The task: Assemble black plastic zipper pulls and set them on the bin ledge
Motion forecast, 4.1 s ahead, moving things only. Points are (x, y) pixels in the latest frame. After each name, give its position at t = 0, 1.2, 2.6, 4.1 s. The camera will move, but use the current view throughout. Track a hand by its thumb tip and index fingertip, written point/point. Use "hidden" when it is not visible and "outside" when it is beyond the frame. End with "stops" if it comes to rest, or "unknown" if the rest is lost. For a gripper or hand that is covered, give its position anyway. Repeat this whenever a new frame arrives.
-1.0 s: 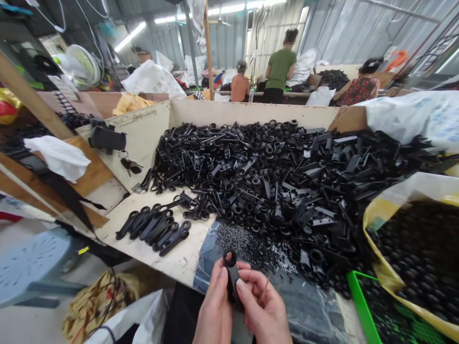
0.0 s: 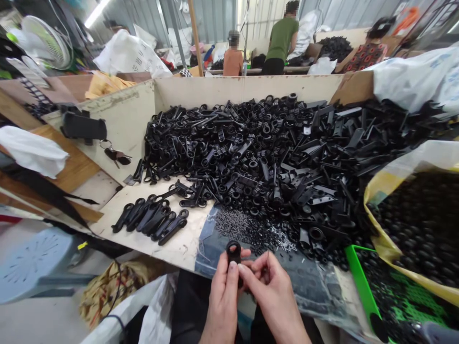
black plastic zipper pull with ring end: (234, 262) (172, 225) (170, 235) (170, 235)
black plastic zipper pull with ring end: hidden (215, 208) (237, 267) (249, 276)
left hand: (236, 262)/(238, 250) (175, 229)/(181, 216) (244, 260)/(245, 255) (252, 276)/(261, 277)
right hand: (239, 263)/(249, 272) (221, 209)/(218, 207) (268, 212)/(262, 212) (266, 278)/(249, 265)

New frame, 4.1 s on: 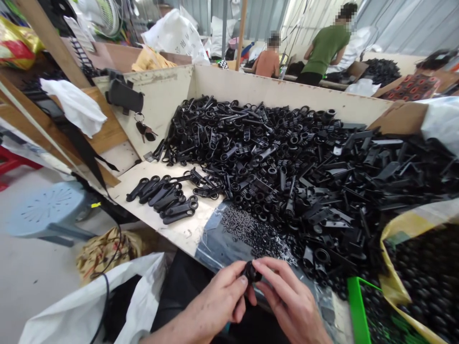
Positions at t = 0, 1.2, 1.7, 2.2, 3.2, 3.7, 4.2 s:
black plastic zipper pull with ring end: (250, 274) (255, 310) (241, 281) (228, 283) (222, 245) (221, 244) (225, 259)
thin metal pin tool: hidden hidden (269, 274) (257, 265) hidden hidden (286, 259)
left hand: (254, 275)/(260, 279) (254, 308)/(263, 297) (234, 281)/(241, 251) (240, 288)/(238, 268) (222, 248)/(226, 250) (227, 245)/(224, 253) (241, 255)/(238, 262)
right hand: (266, 281)/(253, 264) (267, 318)/(258, 282) (249, 274)/(244, 258) (239, 266)/(229, 261) (271, 256)/(264, 252) (261, 254)/(256, 260) (257, 256)/(254, 258)

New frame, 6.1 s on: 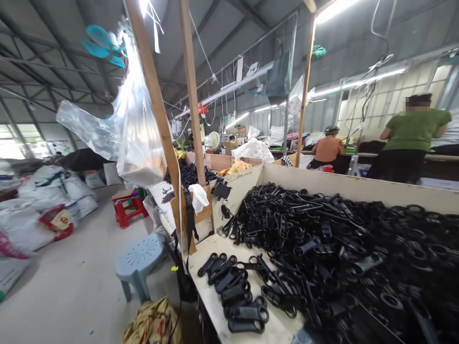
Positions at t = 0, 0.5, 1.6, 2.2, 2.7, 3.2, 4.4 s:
left hand: (253, 271)/(253, 271) outside outside outside outside outside outside
right hand: (270, 302)/(268, 292) outside outside outside outside outside outside

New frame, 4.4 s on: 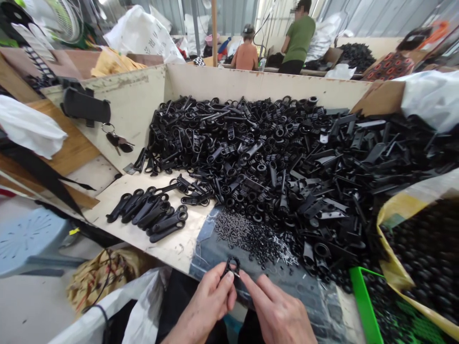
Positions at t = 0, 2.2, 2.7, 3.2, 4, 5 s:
black plastic zipper pull with ring end: (230, 271) hidden hidden hidden (236, 253) (236, 270)
thin metal pin tool: (237, 275) (234, 271) (236, 273) (236, 274) hidden (249, 272)
right hand: (265, 297)/(239, 274) (247, 291)/(227, 269) (261, 305)/(237, 270) (259, 300)/(238, 269) (273, 287)/(256, 268) (251, 266)/(244, 273)

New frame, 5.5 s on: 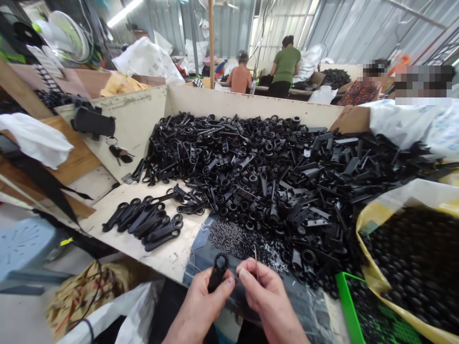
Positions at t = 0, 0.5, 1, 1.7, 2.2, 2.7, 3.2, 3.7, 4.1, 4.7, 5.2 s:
black plastic zipper pull with ring end: (217, 273) (219, 277) (219, 279) (225, 281) (232, 297) (233, 291) (230, 288) (227, 288) stops
thin metal pin tool: (256, 261) (253, 265) (254, 268) (266, 284) (255, 281) (250, 285) (245, 289) (243, 295) (239, 296) (236, 290) (234, 290)
left hand: (239, 273)/(232, 284) (239, 277)/(233, 289) (240, 277)/(230, 291) (242, 282)/(233, 294) (238, 318)/(245, 295) (241, 312)/(247, 295) (236, 301)/(240, 302) (232, 290)/(237, 295) (232, 286)/(234, 294) stops
right hand: (243, 268)/(241, 279) (240, 275)/(236, 284) (240, 278)/(237, 289) (247, 292)/(244, 288) (244, 293)/(239, 290) (244, 293)/(239, 293) (242, 300)/(233, 289) (238, 293)/(230, 290) (256, 313)/(241, 292) (246, 302)/(233, 291) (243, 298)/(227, 291)

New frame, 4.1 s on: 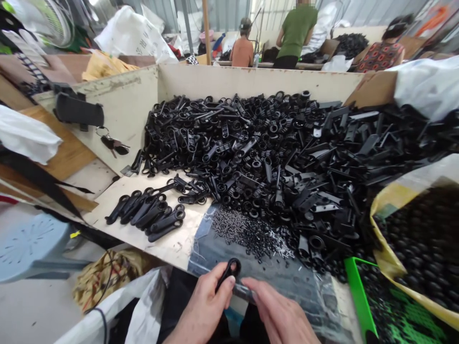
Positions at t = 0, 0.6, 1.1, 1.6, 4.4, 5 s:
black plastic zipper pull with ring end: (229, 274) (230, 273) (230, 273) (229, 274) hidden (221, 257)
right hand: (260, 299)/(245, 280) (250, 289)/(237, 278) (247, 285)/(230, 279) (244, 290)/(233, 285) (300, 177)/(289, 172) (314, 191)/(313, 188)

